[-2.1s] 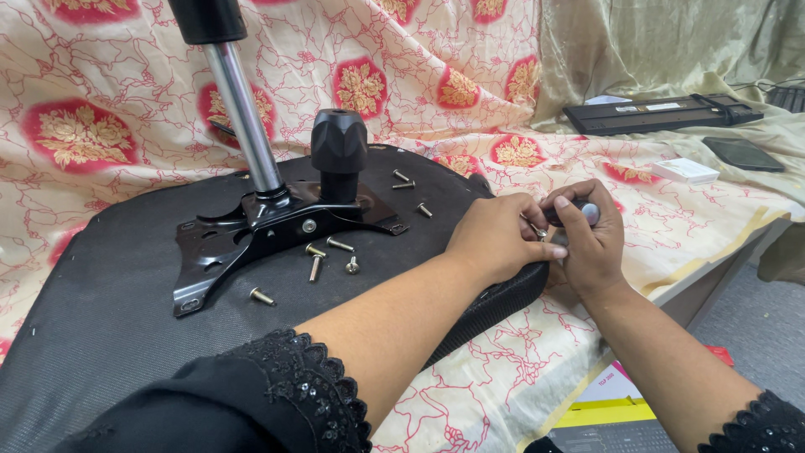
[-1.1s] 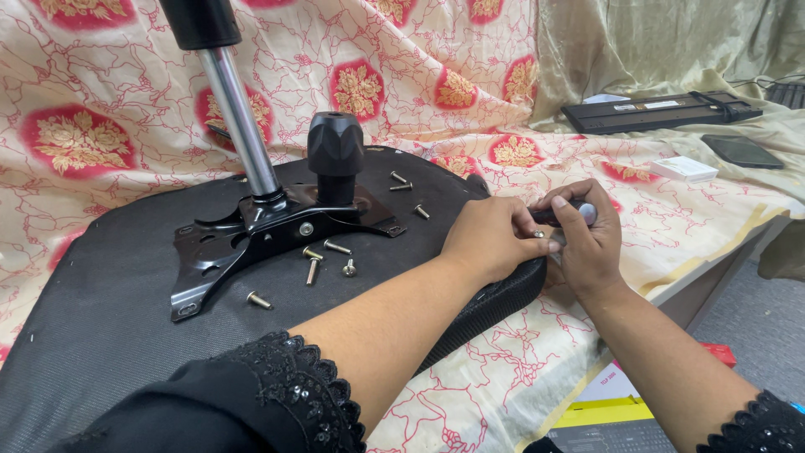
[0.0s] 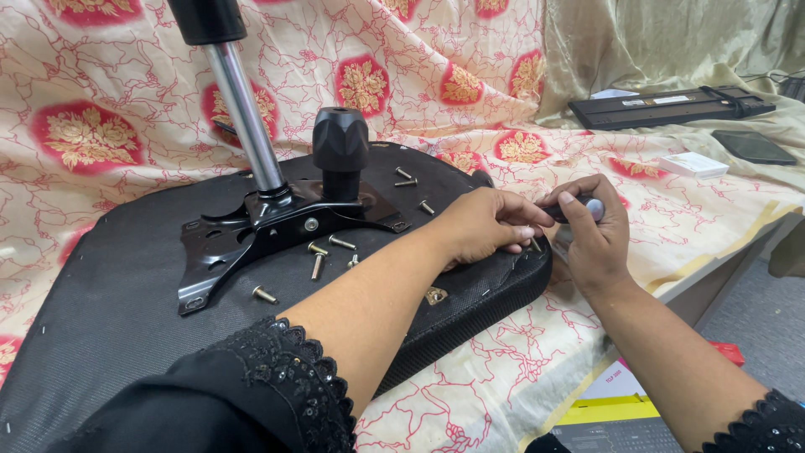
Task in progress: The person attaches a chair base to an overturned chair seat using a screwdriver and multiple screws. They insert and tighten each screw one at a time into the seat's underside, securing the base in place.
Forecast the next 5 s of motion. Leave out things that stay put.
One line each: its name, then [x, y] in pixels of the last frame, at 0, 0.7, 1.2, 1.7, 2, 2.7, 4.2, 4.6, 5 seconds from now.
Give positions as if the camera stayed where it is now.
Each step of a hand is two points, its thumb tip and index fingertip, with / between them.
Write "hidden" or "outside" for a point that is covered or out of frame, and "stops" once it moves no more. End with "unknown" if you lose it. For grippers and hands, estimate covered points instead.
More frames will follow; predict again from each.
silver screw: [535, 244] [541, 244] [542, 244] [543, 244] [542, 245] [541, 247] [540, 239] [545, 237] [537, 226]
left hand: [540, 235]/[552, 224] [551, 235]/[546, 226] [571, 246]/[535, 233] [543, 229]/[559, 226] [551, 239]/[538, 231] [552, 235]/[551, 230] [551, 248]/[545, 229] [553, 243]/[537, 232] [551, 232]/[532, 226]

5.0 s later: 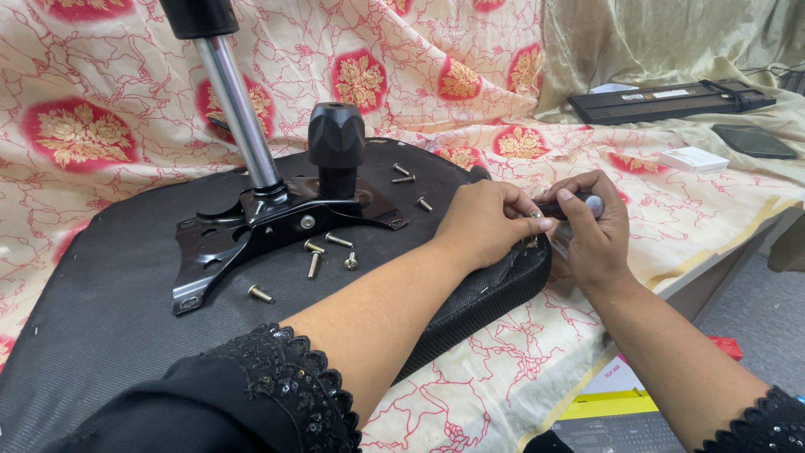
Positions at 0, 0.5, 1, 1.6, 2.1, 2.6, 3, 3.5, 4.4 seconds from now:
black and red screwdriver: [557, 210] [588, 204] [559, 208] [559, 209] [560, 208] [583, 204] [559, 207] stops
silver screw: [536, 221] [585, 253] [538, 229] hidden hidden [537, 236] hidden hidden [541, 241]
left hand: [550, 227]/[531, 221] [589, 241]/[579, 245] [549, 231]/[539, 214] [545, 236]/[548, 226] [559, 237]/[558, 225] [543, 231]/[560, 221] [561, 235]/[552, 227] [543, 237]/[560, 219] [556, 226]/[539, 200]

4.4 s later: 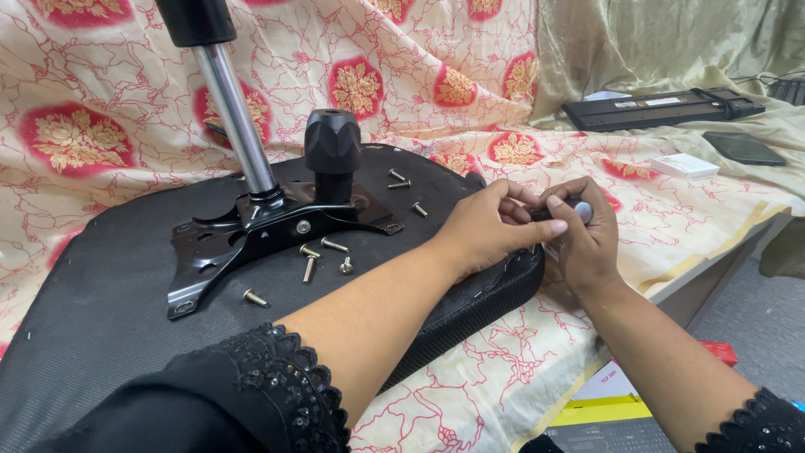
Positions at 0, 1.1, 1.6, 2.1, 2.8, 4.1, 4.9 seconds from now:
black and red screwdriver: [551, 213] [629, 122] [610, 126] [563, 121] [543, 123] [540, 120] [552, 122]
left hand: [553, 233]/[535, 207] [535, 244]/[525, 229] [534, 242]/[524, 233] [536, 243]/[528, 230] [539, 223]/[535, 221] [539, 223]/[537, 229] [540, 230]/[532, 229]
right hand: [557, 202]/[559, 202] [746, 5]/[726, 43] outside/[686, 18] outside [544, 28]/[536, 3] [574, 20]/[552, 4] [556, 21]/outside

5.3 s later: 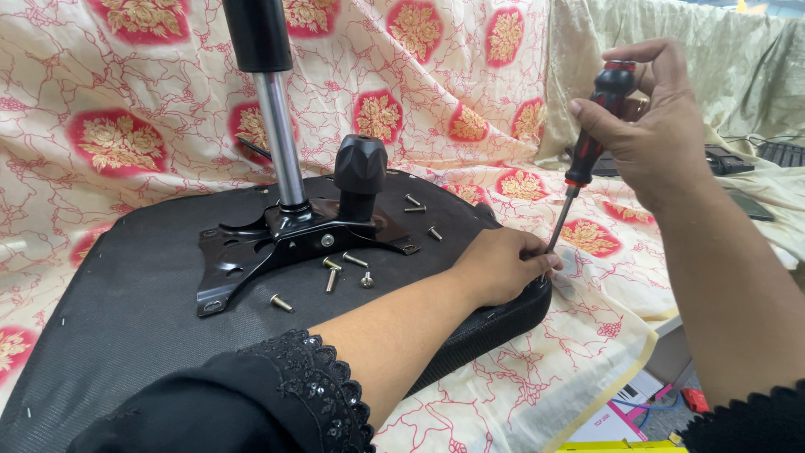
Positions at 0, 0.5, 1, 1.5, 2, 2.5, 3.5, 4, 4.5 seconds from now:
right hand: [578, 102]/[607, 56] [569, 114]/[601, 60] [595, 103]/[606, 64] [603, 102]/[609, 74] [603, 93]/[603, 60] [590, 90]/[599, 67] [578, 99]/[614, 66] [568, 109]/[616, 67] [574, 117]/[619, 63]

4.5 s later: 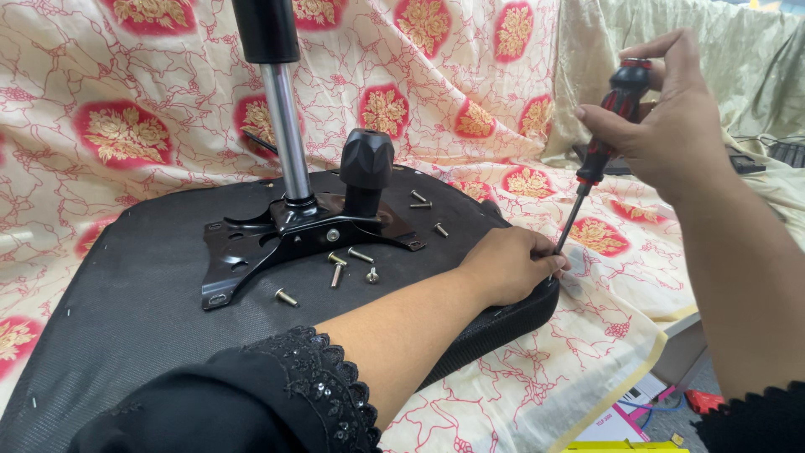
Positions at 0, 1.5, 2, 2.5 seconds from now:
black and red screwdriver: [594, 165] [577, 164] stops
right hand: [586, 111]/[634, 56] [599, 114]/[609, 64] [612, 100]/[614, 67] [609, 96]/[607, 66]

